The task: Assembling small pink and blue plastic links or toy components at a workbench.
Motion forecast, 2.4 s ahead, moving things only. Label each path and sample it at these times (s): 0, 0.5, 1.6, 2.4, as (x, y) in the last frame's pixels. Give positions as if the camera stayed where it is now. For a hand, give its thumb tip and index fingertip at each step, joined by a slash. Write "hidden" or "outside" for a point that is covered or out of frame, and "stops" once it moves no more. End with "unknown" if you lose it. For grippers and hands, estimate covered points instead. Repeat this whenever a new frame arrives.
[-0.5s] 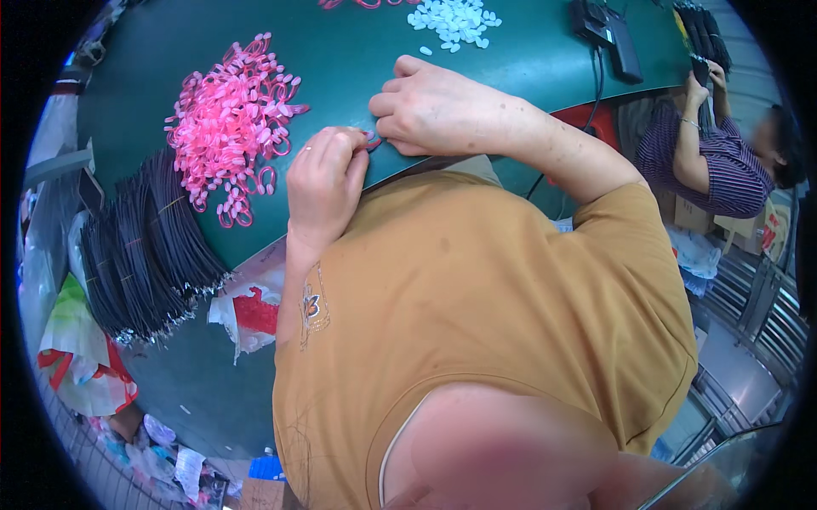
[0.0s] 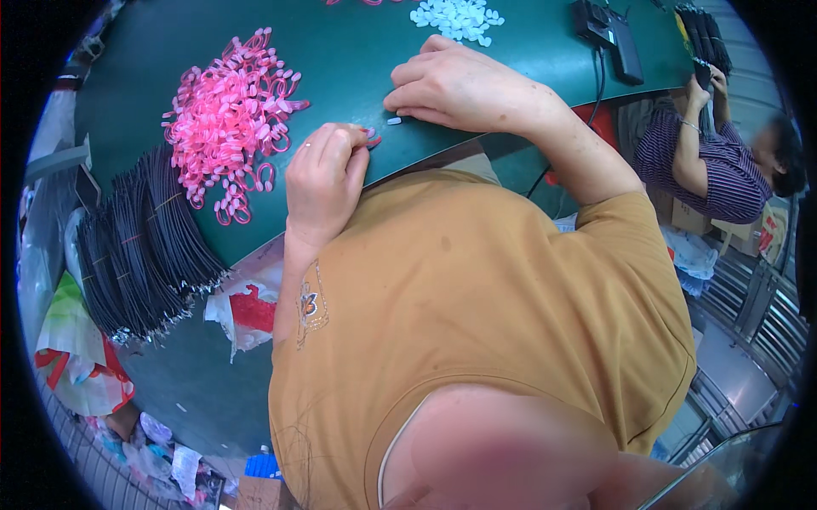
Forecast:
right hand: (408, 119)/(397, 111) (403, 95)/(392, 89) (399, 137)/(387, 130) (382, 151)/(374, 145)

